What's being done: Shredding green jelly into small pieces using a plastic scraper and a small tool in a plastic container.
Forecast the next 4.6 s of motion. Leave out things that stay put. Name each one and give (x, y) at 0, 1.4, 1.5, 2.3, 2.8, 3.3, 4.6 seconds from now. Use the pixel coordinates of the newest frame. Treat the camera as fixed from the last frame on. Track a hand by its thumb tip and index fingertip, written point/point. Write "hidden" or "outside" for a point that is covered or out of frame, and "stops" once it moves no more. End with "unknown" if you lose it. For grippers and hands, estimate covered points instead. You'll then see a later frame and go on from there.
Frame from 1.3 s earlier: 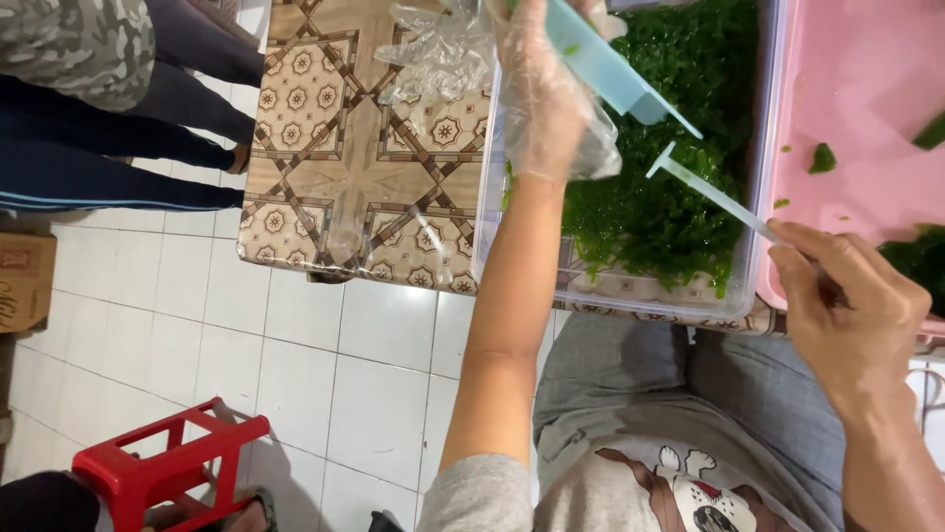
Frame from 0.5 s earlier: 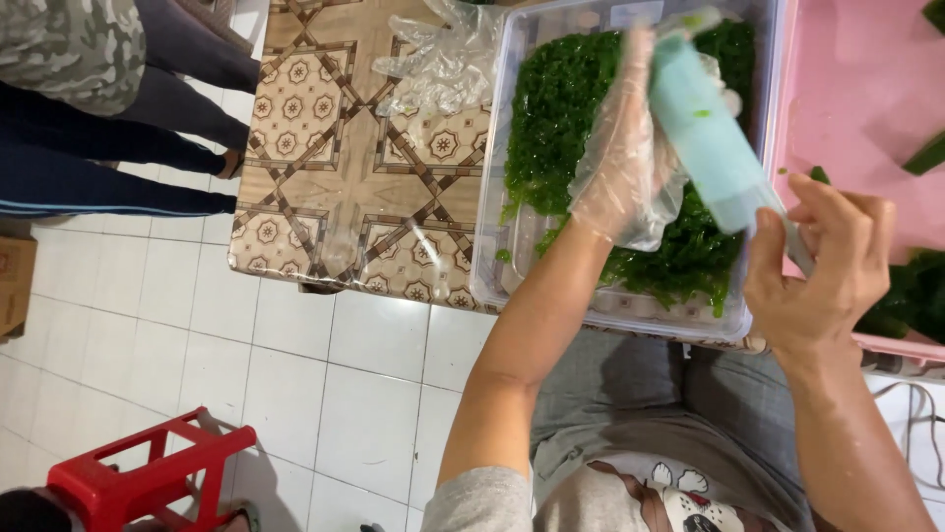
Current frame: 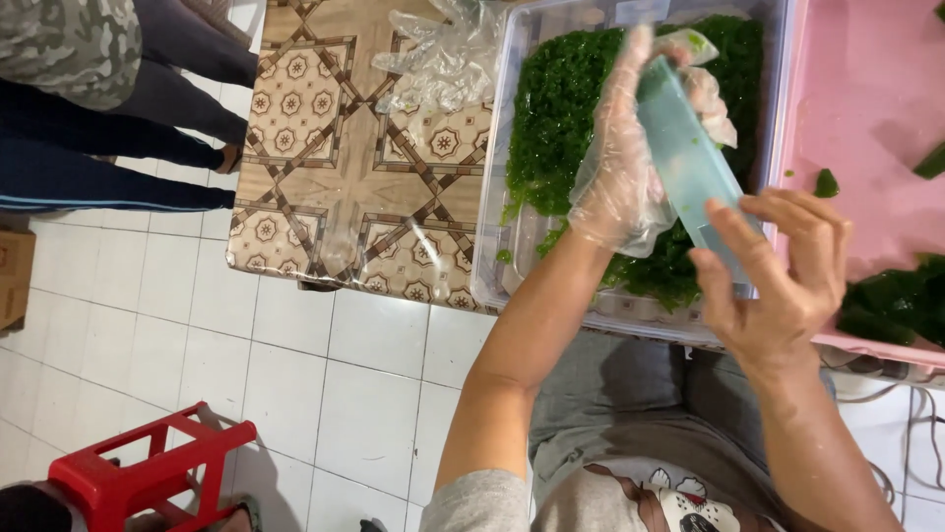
light blue plastic grater: (691, 166) (698, 158) (714, 144) (699, 145) (687, 169) (688, 166) (677, 108)
translucent plastic plunger tool: (743, 254) (750, 230) (767, 225) (759, 222) (759, 233) (762, 228) hidden
left hand: (642, 35)/(681, 61) (675, 62)/(685, 43) (715, 81)/(704, 42) (735, 97)/(728, 66) (658, 33)/(671, 52) (603, 24)/(654, 78) (710, 56)/(717, 41)
right hand: (697, 242)/(716, 205) (775, 168)/(745, 173) (832, 162)/(778, 165) (752, 225)/(775, 230) (799, 200)/(790, 245) (809, 194)/(803, 229) (710, 215)/(709, 212)

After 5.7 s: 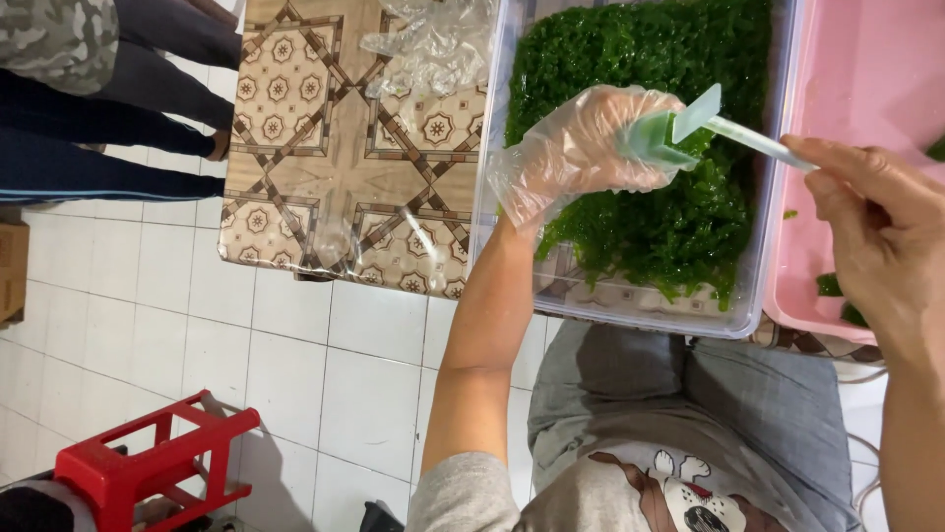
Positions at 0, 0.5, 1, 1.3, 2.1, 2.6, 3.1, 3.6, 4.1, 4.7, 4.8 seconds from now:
light blue plastic grater: (647, 139) (642, 144) (645, 147) (644, 148) (647, 151) (647, 149) (651, 147) (645, 159) stops
translucent plastic plunger tool: (750, 139) (727, 143) (743, 164) (734, 150) (749, 162) (725, 149) (724, 146) (720, 173) (729, 174) stops
left hand: (683, 170)/(697, 156) (662, 176)/(673, 161) (641, 168)/(658, 161) (649, 170)/(670, 156) (653, 175)/(667, 168) (658, 187)/(660, 172) (664, 182)/(651, 172) (643, 178)/(657, 173) (641, 173)/(675, 152) (651, 169)/(682, 151) (643, 174)/(679, 147)
right hand: (814, 170)/(795, 139) (803, 157)/(786, 139) (825, 187)/(807, 161) (805, 178)/(789, 151) (823, 197)/(805, 172) (788, 176)/(780, 154) (796, 170)/(781, 148) (825, 190)/(781, 186) (824, 191)/(784, 194) (824, 187)/(798, 192) (837, 184)/(794, 189)

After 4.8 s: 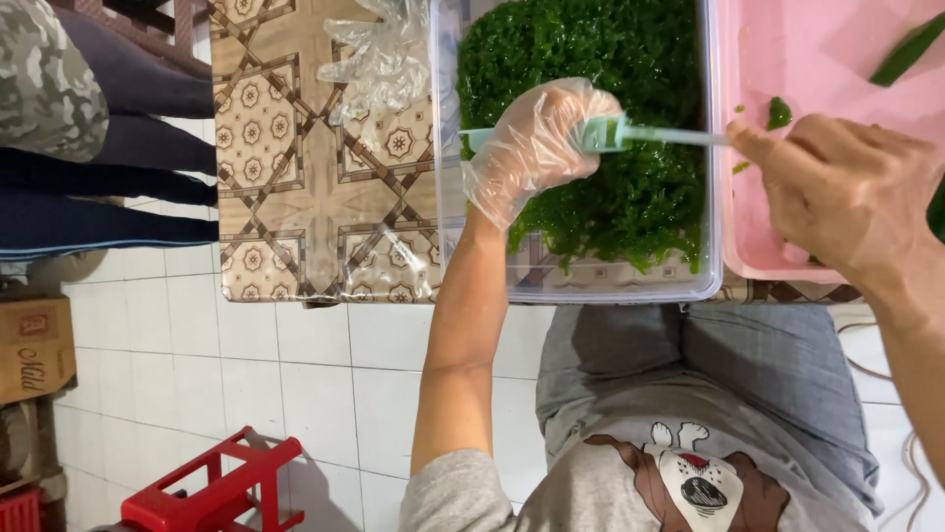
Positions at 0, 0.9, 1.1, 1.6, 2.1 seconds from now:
light blue plastic grater: (588, 134) (551, 95) (561, 99) (570, 110) (565, 107)
translucent plastic plunger tool: (676, 136) (940, 7) (861, 12) outside outside
long green jelly piece: (907, 50) (907, 50) (900, 28) (792, 7) (732, 10)
left hand: (587, 152)/(614, 120) (603, 37)/outside outside (502, 14)/(536, 6) (490, 21)/(527, 17)
right hand: (772, 128)/(735, 140) (904, 24)/outside (889, 64)/(894, 54) outside/(820, 5) (732, 29)/(744, 33)

